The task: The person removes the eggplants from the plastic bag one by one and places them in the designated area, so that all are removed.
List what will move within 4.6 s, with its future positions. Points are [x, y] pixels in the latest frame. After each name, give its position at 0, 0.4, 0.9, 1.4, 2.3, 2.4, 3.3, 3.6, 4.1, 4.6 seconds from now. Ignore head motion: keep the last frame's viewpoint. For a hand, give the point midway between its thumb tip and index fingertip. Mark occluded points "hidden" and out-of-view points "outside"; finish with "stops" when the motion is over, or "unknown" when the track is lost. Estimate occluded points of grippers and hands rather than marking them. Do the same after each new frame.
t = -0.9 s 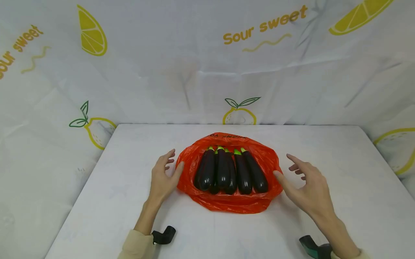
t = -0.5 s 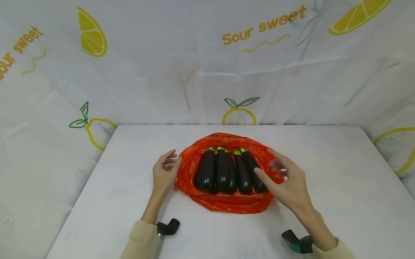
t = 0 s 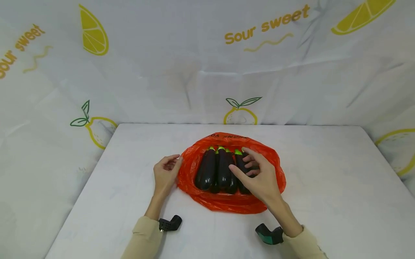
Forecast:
dark purple eggplant: [223, 169] [223, 169] [224, 168] [223, 167] [232, 162] [236, 160] [260, 156] [283, 152] [293, 155] [294, 159]
right hand: [242, 160] [234, 159] [228, 164] [228, 167] [240, 166] [243, 165] [268, 159] [292, 153] [303, 156] [303, 160]

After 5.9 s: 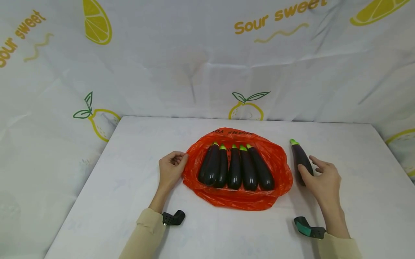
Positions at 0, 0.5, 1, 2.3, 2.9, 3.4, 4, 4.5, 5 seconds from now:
dark purple eggplant: [212, 165] [212, 165] [212, 165] [212, 165] [212, 165] [213, 164] [216, 165] [224, 163] [240, 166]
right hand: [313, 163] [308, 155] [284, 151] [220, 162] [219, 161] [218, 162] [221, 162] [230, 164] [246, 167]

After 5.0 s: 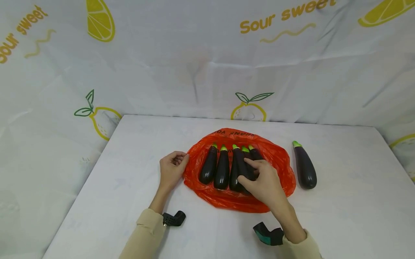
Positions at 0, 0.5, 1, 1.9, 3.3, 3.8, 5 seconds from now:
dark purple eggplant: [243, 167] [245, 167] [246, 165] [263, 162] [313, 153] [323, 158] [321, 161]
right hand: [248, 168] [248, 168] [252, 168] [270, 166] [320, 157] [333, 160] [331, 165]

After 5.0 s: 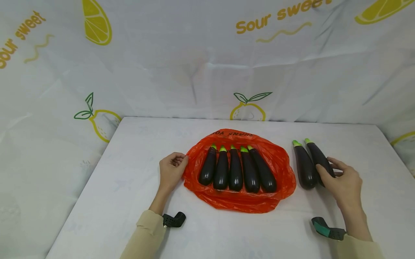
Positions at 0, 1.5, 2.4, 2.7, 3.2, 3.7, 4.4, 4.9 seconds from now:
right hand: [331, 164] [329, 156] [301, 158] [290, 162] [278, 167] [273, 170] [270, 173] [271, 174]

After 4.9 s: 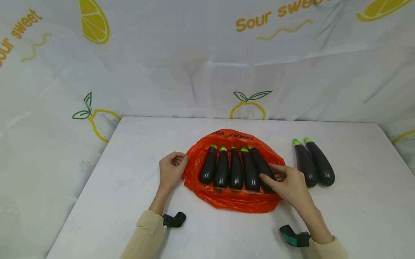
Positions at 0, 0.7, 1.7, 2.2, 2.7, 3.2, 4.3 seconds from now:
dark purple eggplant: [263, 169] [258, 166] [251, 169] [255, 168] [264, 162] [274, 160] [324, 150]
right hand: [271, 173] [267, 171] [260, 173] [265, 172] [275, 169] [285, 168] [337, 157]

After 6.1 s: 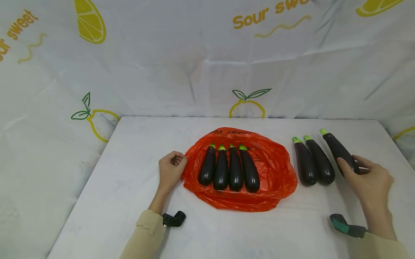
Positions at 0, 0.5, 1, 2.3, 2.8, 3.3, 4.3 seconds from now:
right hand: [356, 159] [350, 161] [348, 162] [334, 153] [303, 157] [283, 161] [255, 168]

